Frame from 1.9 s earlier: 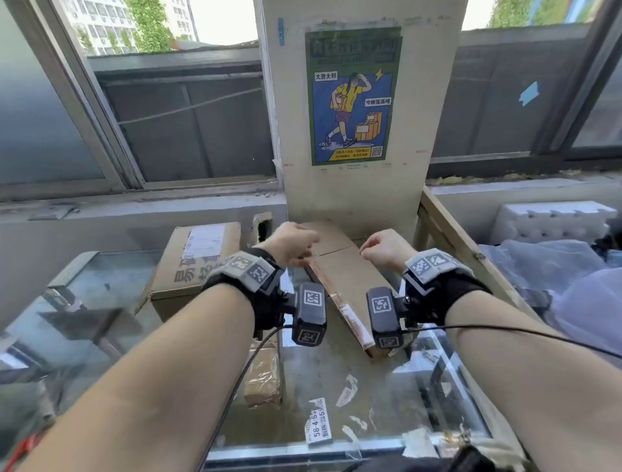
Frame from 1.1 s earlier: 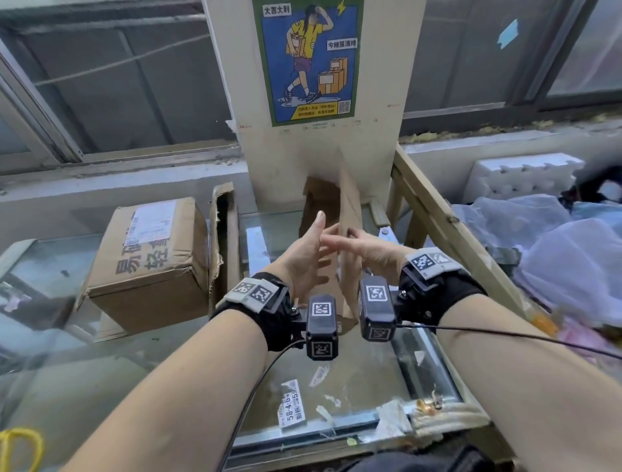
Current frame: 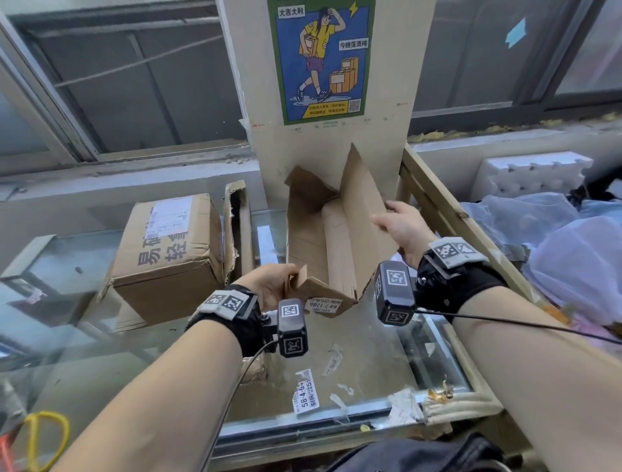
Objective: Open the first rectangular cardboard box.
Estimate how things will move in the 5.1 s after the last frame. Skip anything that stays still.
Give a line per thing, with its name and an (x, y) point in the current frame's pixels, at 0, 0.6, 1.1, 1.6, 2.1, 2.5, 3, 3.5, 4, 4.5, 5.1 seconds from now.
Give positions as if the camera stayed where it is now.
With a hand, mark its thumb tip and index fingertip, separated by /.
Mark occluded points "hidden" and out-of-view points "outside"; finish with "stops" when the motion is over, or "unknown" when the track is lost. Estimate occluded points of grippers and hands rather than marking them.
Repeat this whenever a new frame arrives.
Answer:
long brown cardboard box: (336, 236) (313, 224) (322, 184) (324, 185) (321, 193) (318, 200) (321, 197) (320, 205) (319, 215) (323, 189) (319, 207)
left hand: (302, 273)/(305, 283) (310, 218)/(316, 240) (299, 200)/(292, 205) (341, 240)/(324, 218) (340, 248)/(327, 231) (333, 253)/(324, 243) (337, 258)/(327, 223) (326, 256)/(318, 223) (316, 258)/(309, 220) (336, 227)/(326, 191) (327, 224)/(311, 232)
right hand: (373, 219)/(379, 207) (310, 186)/(306, 177) (310, 200)/(318, 203) (327, 198)/(335, 211) (326, 204)/(334, 216) (321, 219)/(331, 235) (325, 214)/(333, 228) (325, 216)/(329, 228) (337, 203)/(360, 196) (332, 195)/(344, 205) (340, 186)/(353, 166)

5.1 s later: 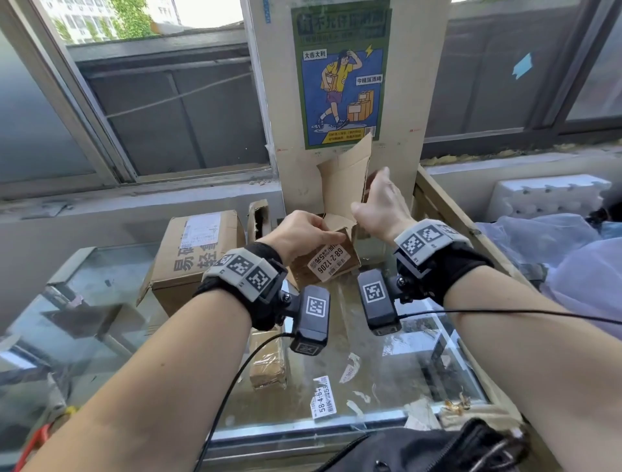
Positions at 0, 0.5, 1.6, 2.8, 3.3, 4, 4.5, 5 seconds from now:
long brown cardboard box: (338, 219) (337, 221) (330, 224) (355, 231) (347, 242) (329, 245) (304, 252) (317, 254)
left hand: (345, 235)/(331, 242) (353, 235)/(344, 246) (355, 254)/(342, 257) (374, 228)/(366, 232) (368, 253)/(361, 249) (350, 258)/(343, 260) (331, 261)/(321, 266) (336, 263)/(333, 265)
right hand: (357, 201)/(369, 184) (358, 223)/(357, 230) (356, 257)/(358, 251) (381, 234)/(381, 232) (370, 250)/(367, 247) (355, 247)/(347, 245) (330, 266)/(331, 255) (343, 256)/(344, 255)

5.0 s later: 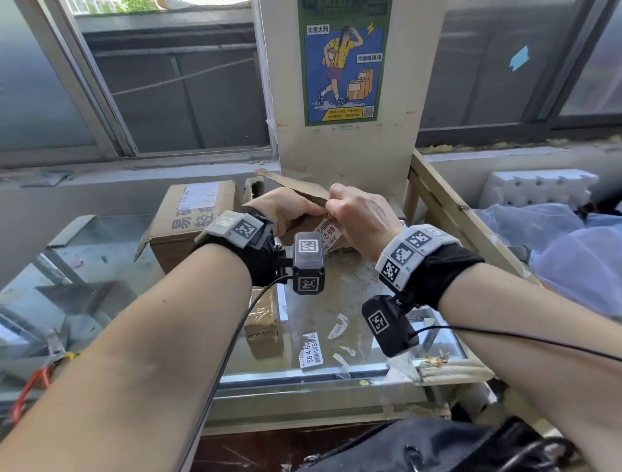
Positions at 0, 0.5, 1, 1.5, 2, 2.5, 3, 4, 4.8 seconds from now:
long brown cardboard box: (311, 209) (312, 214) (313, 217) (314, 218) (314, 221) (319, 221) (314, 218) (325, 225) (325, 211)
left hand: (329, 218)/(325, 220) (327, 203)/(322, 212) (331, 207)/(323, 211) (335, 208)/(328, 211) (339, 214)/(330, 215) (339, 214)/(331, 216) (340, 208)/(332, 216) (345, 220)/(338, 224) (363, 242)/(351, 246)
right hand: (336, 212)/(336, 212) (335, 201)/(335, 201) (334, 209)/(337, 211) (339, 208)/(339, 213) (343, 219)/(340, 214) (345, 214)/(338, 218) (342, 207)/(342, 214) (346, 226)/(345, 225) (355, 207)/(364, 216)

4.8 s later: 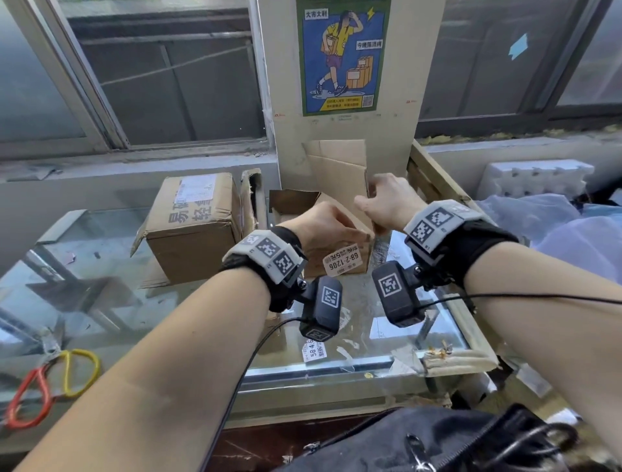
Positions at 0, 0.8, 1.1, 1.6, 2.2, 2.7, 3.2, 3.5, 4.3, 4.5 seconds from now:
long brown cardboard box: (328, 202) (333, 207) (331, 216) (330, 228) (330, 240) (326, 242) (321, 237) (317, 237) (305, 202) (307, 199)
left hand: (367, 234)/(355, 237) (370, 244)/(352, 254) (366, 256)/(355, 271) (363, 269)/(356, 285) (361, 275)/(354, 297) (348, 289)/(353, 301) (354, 289)/(359, 295) (354, 286)/(361, 298) unknown
right hand: (359, 198)/(368, 206) (371, 240)/(371, 257) (374, 248)/(370, 263) (369, 265)/(368, 281) (358, 276)/(362, 302) (361, 301)/(358, 304) (358, 292)/(356, 308) (358, 290)/(354, 310) (361, 227)/(356, 254) (364, 217)/(368, 257)

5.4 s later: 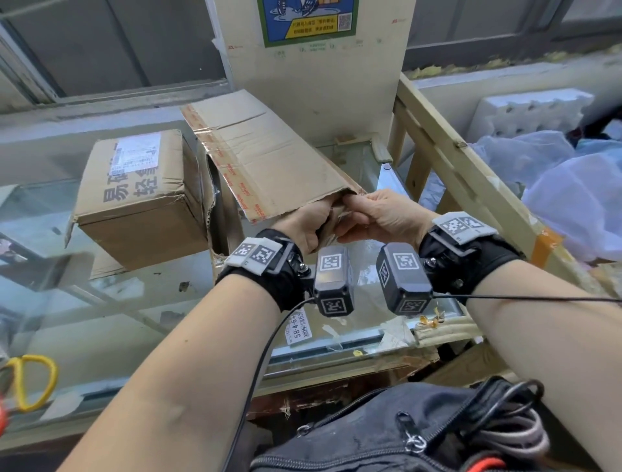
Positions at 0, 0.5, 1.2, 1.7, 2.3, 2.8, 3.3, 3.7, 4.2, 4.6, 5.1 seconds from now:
long brown cardboard box: (272, 165) (282, 156) (270, 168) (270, 170) (275, 180) (327, 171) (335, 166) (316, 172) (322, 174) (323, 173) (325, 159)
left hand: (346, 188)/(361, 205) (339, 177)/(352, 182) (331, 173)/(342, 181) (325, 167)/(337, 171) (347, 233)/(343, 217) (317, 231)/(329, 221) (319, 200)/(317, 219) (278, 199)/(280, 217) (278, 211)/(282, 232) (274, 200)/(278, 219) (315, 202)/(314, 191)
right hand: (341, 192)/(363, 218) (346, 170)/(364, 195) (332, 182)/(348, 208) (344, 173)/(354, 193) (375, 220)/(375, 230) (374, 219)/(393, 221) (340, 238)/(342, 242) (301, 213)/(310, 219) (299, 240)/(301, 243) (311, 223)/(316, 225) (341, 177)/(341, 186)

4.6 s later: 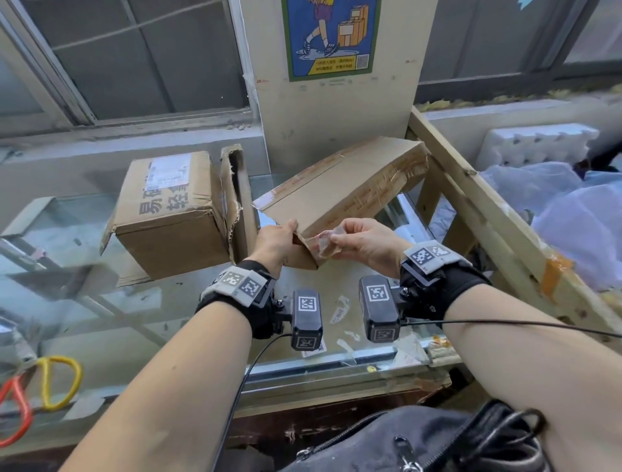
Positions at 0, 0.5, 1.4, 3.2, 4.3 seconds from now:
long brown cardboard box: (342, 195) (344, 181) (397, 191) (350, 177) (314, 141)
left hand: (294, 218)/(298, 236) (334, 220)/(333, 211) (370, 203)/(339, 222) (324, 241)/(327, 226) (286, 195)/(282, 181)
right hand: (330, 240)/(335, 241) (358, 199)/(359, 207) (466, 210)/(453, 208) (392, 224)/(394, 222) (408, 158)/(399, 169)

